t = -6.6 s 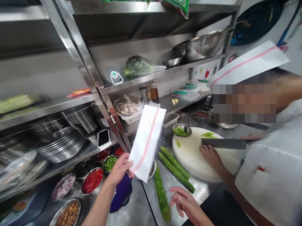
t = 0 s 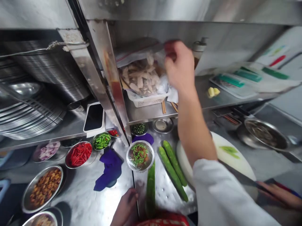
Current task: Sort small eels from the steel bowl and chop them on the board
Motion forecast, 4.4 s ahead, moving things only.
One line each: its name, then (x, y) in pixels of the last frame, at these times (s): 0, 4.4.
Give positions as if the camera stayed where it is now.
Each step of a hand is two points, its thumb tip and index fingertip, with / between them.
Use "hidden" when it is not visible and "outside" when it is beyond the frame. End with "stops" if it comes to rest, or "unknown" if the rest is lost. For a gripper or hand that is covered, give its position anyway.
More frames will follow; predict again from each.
steel bowl of small eels: (264, 134) outside
right hand: (166, 61)/(162, 61) outside/(298, 138)

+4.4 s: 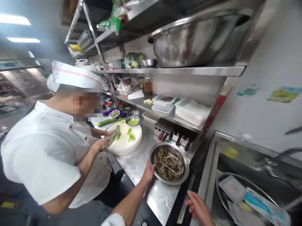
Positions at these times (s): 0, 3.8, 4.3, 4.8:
left hand: (155, 164)/(152, 159) (80, 73)/(81, 67) stops

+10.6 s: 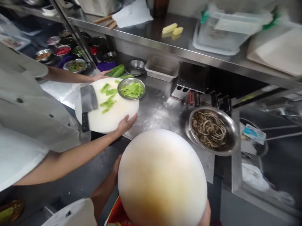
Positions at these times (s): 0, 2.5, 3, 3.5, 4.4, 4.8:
round white cutting board with yellow stain: (162, 179) (136, 118) (130, 122) (133, 123) (140, 120) (142, 119)
cleaver with black handle: hidden hidden hidden (225, 103) (183, 93) (158, 98)
left hand: (127, 116)/(135, 115) (115, 111)/(114, 115) (114, 113)/(112, 117) (114, 114)/(114, 120) (114, 113)/(114, 116) (114, 112)/(117, 116)

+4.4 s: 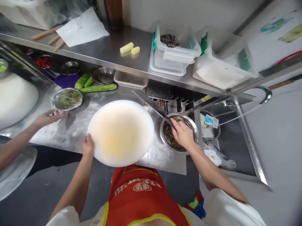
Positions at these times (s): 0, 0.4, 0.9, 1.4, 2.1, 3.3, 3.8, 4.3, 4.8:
cleaver with black handle: (152, 107) (132, 112) stops
small eel bunch: hidden hidden hidden hidden (187, 134) (180, 137) (195, 139) (197, 138) (192, 133)
left hand: (89, 135)/(91, 137) (89, 134)/(94, 136) (90, 134)/(94, 135) (92, 134)/(90, 131) (190, 136)/(184, 133) (183, 139)/(180, 140) (196, 140)/(191, 143) (199, 142)/(192, 139) (184, 138)/(180, 136)
right hand: (173, 128)/(170, 119) (146, 130)/(143, 123) (147, 129)/(150, 124) (171, 126)/(169, 122) (191, 129)/(188, 127) (181, 136)/(179, 135) (199, 140)/(197, 139) (202, 136)/(199, 136) (205, 128)/(203, 126)

